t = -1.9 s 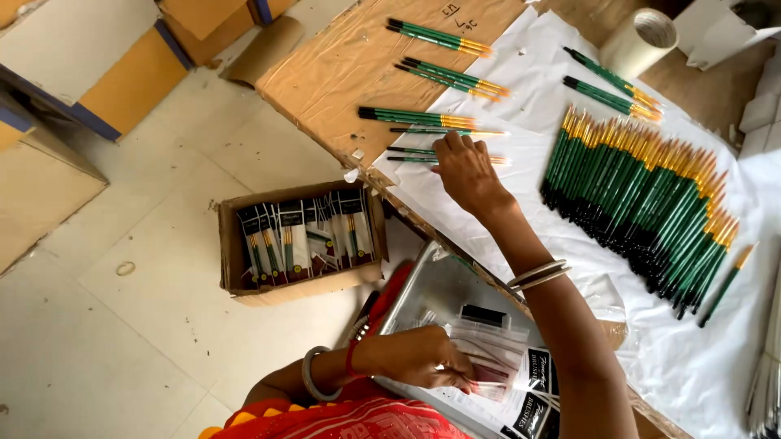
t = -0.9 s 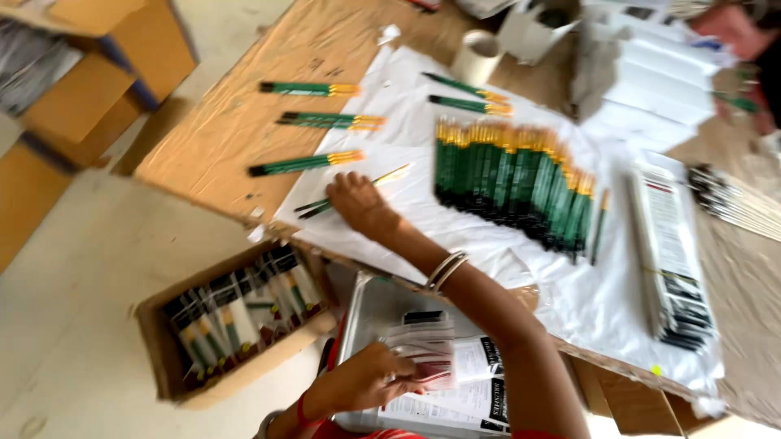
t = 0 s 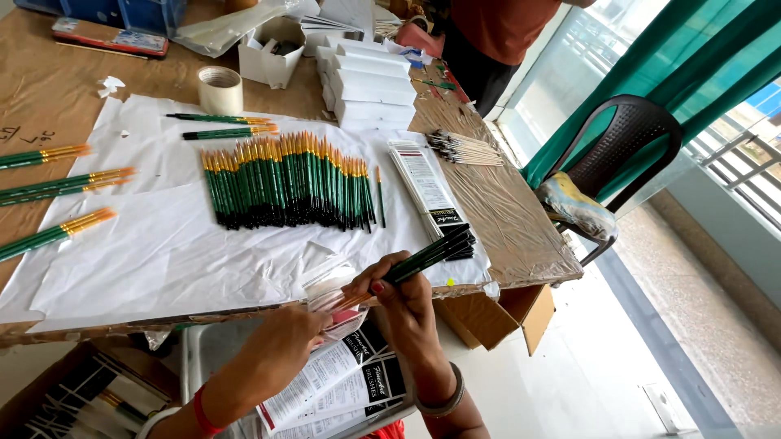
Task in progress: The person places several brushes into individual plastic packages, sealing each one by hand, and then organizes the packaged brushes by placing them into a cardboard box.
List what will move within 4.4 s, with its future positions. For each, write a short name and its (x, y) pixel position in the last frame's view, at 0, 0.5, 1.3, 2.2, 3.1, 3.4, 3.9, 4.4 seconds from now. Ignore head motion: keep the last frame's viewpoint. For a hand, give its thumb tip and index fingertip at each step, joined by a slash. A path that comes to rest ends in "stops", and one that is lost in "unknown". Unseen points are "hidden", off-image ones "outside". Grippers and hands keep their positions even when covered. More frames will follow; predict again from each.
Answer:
small bunch of green brushes: (409, 266) (354, 291) hidden hidden hidden hidden hidden hidden
small bunch of green brushes: (46, 237) (46, 237) (46, 237) (46, 237) (46, 237) (47, 244) (167, 192) (259, 220)
printed plastic brush package: (336, 312) (322, 321) (336, 309) (312, 395) stops
printed plastic brush package: hidden hidden hidden (262, 276) (216, 315) (211, 319) (214, 318) (256, 303)
left hand: (321, 340)/(324, 324) (318, 326)/(321, 313) (338, 330)/(322, 324) (292, 295)/(287, 262) (211, 280)/(207, 262) (210, 289)/(211, 271) (207, 293)/(209, 278) (264, 314)/(263, 288)
right hand: (377, 283)/(377, 276) (366, 263)/(362, 252) (402, 329)/(414, 307) (331, 299)/(318, 276) (115, 227)/(103, 227) (76, 252)/(46, 238) (195, 222)/(185, 217) (265, 251)/(261, 233)

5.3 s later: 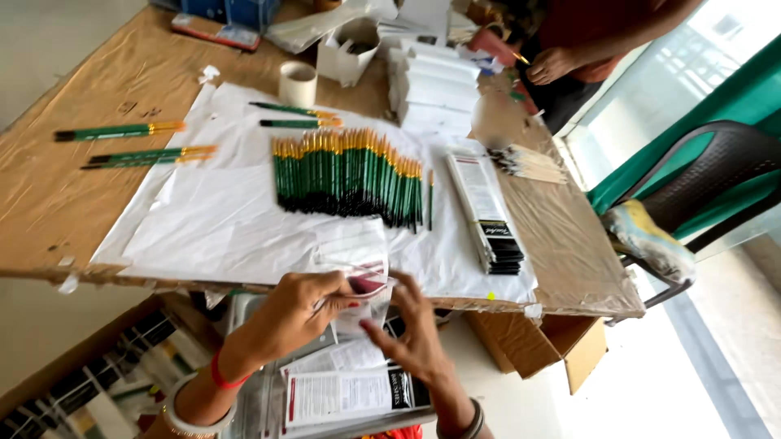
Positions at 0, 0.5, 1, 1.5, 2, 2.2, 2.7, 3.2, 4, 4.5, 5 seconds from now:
small bunch of green brushes: (149, 157) (149, 157) (149, 157) (149, 157) (169, 152) (161, 143) (321, 154) (331, 215) hidden hidden hidden
printed plastic brush package: (359, 293) (387, 343) hidden hidden hidden hidden (343, 360) stops
printed plastic brush package: hidden hidden (356, 333) (324, 291) (304, 279) (304, 285) (302, 293) (339, 268) (348, 261) (343, 283) (361, 260)
left hand: (351, 300)/(348, 294) (317, 310)/(338, 275) (341, 283)/(341, 255) (297, 271)/(300, 255) (278, 251)/(283, 240) (277, 256)/(280, 241) (287, 278)/(292, 242) (334, 281)/(326, 269) (337, 266)/(317, 264) (333, 266)/(317, 256) (308, 277)/(275, 225)
right hand: (362, 324)/(369, 286) (400, 359)/(394, 340) (367, 283)/(358, 258) (300, 192)/(290, 202) (188, 163)/(182, 150) (193, 152)/(183, 145) (324, 193)/(319, 186) (354, 204)/(365, 164) (344, 303)/(346, 272) (338, 321)/(338, 291) (374, 291)/(380, 283)

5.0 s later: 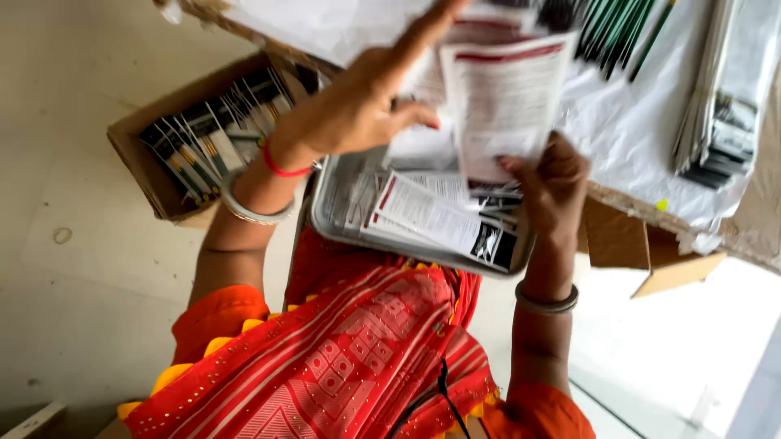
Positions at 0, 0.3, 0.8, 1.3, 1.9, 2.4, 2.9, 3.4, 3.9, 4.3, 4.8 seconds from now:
printed plastic brush package: (503, 112) (443, 222) (445, 216) (445, 216) (445, 216) (445, 216) (445, 216) (445, 216) hidden hidden hidden
printed plastic brush package: (421, 85) (387, 90) (485, 147) (416, 125) (423, 115) (416, 121) (448, 106) (445, 149) (426, 243) stops
large handful of green brushes: hidden hidden hidden hidden hidden hidden hidden hidden hidden (620, 62) (670, 47)
left hand: (437, 118)/(434, 21) (408, 143)/(426, 71) (495, 179)/(527, 110) (378, 16)/(376, 6) outside (373, 20)/(366, 7) (441, 124)/(459, 82) (470, 153)/(463, 138) (500, 129)/(495, 99) (486, 103)/(486, 104) (500, 97)/(494, 101)
right hand: (506, 165)/(517, 157) (500, 211)/(504, 188) (552, 113)/(526, 145) (470, 103)/(466, 93) outside outside (502, 56)/(508, 31) (536, 162)/(598, 117) (488, 223)/(483, 217) (657, 33)/(656, 46) (662, 22)/(658, 40)

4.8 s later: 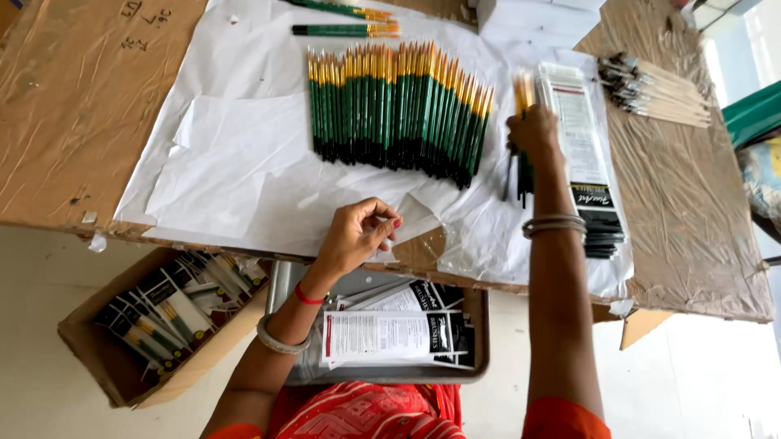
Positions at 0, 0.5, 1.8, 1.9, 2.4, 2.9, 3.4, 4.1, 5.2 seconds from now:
large handful of green brushes: (525, 134) (511, 218) (504, 211) (508, 214) (515, 225) (493, 212) (502, 216) (514, 214) (499, 216)
small bunch of green brushes: hidden hidden (436, 202) (412, 203) (208, 80) (196, 93) stops
small bunch of green brushes: hidden hidden hidden hidden hidden hidden (469, 214) (148, 145) (137, 144)
left hand: (398, 221)/(396, 223) (425, 219)/(432, 202) (443, 188)/(453, 179) (417, 185)/(431, 167) (233, 87)/(207, 56) (457, 207)/(465, 184) (476, 211)/(485, 199) (200, 140)/(173, 106) (471, 210)/(478, 197)
right hand: (511, 120)/(515, 131) (452, 240)/(448, 231) (441, 240)/(438, 222) (445, 238)/(442, 225) (459, 248)/(457, 231) (441, 252)/(439, 231) (436, 253)/(436, 235) (491, 252)/(475, 237) (441, 248)/(439, 237)

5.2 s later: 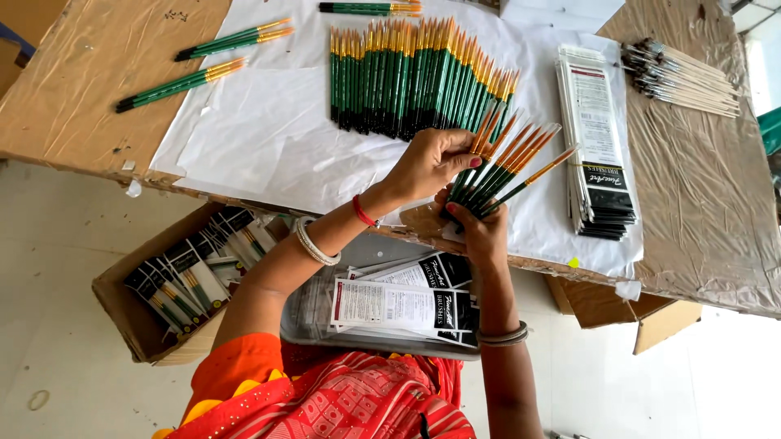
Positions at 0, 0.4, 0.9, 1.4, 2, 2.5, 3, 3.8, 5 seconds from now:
large handful of green brushes: (506, 174) (500, 170) (513, 189) (535, 180) (502, 186) (514, 179) (521, 189) (498, 173) (569, 86)
small bunch of green brushes: (476, 149) (473, 149) (333, 48) (283, 77) (266, 83) (276, 73) stops
small bunch of green brushes: hidden hidden hidden hidden hidden (492, 166) (417, 150) (188, 131) (188, 131)
left hand: (478, 161)/(486, 150) (485, 160)/(490, 148) (329, 77)/(326, 76) (295, 78)/(281, 56) (309, 65)/(309, 56) (501, 174)/(507, 166) (427, 166)/(436, 166) (364, 139)/(378, 126) (421, 179)/(426, 173)
right hand: (449, 205)/(447, 193) (448, 202)/(446, 196) (462, 212)/(461, 199) (490, 192)/(477, 187) (461, 203)/(452, 194) (454, 207)/(450, 205) (468, 200)/(459, 194) (461, 208)/(459, 200) (554, 99)/(546, 114)

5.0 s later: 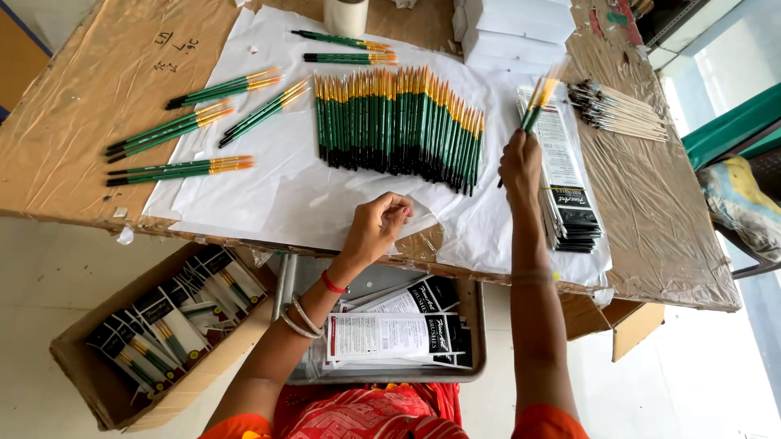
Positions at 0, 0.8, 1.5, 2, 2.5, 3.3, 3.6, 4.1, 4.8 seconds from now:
large handful of green brushes: (530, 122) (448, 189) (258, 175) (242, 186) (236, 188) (227, 180) stops
large handful of green brushes: hidden hidden hidden hidden (492, 139) (488, 205) (492, 206) (486, 209) (503, 206)
small bunch of green brushes: hidden hidden hidden hidden hidden hidden (467, 196) (465, 193) (414, 178)
left hand: (405, 210)/(410, 204) (457, 188)/(462, 192) (274, 182)/(270, 159) (260, 187)/(252, 161) (258, 184)/(246, 160) (480, 202)/(482, 189) (475, 199)/(477, 189) (478, 197)/(478, 191) (425, 195)/(416, 161)
right hand: (518, 133)/(511, 146) (413, 232)/(410, 232) (423, 230)/(421, 217) (494, 150)/(501, 145) (484, 148)/(502, 143) (445, 240)/(441, 226) (443, 243)/(440, 224) (441, 243)/(438, 231) (455, 227)/(449, 218)

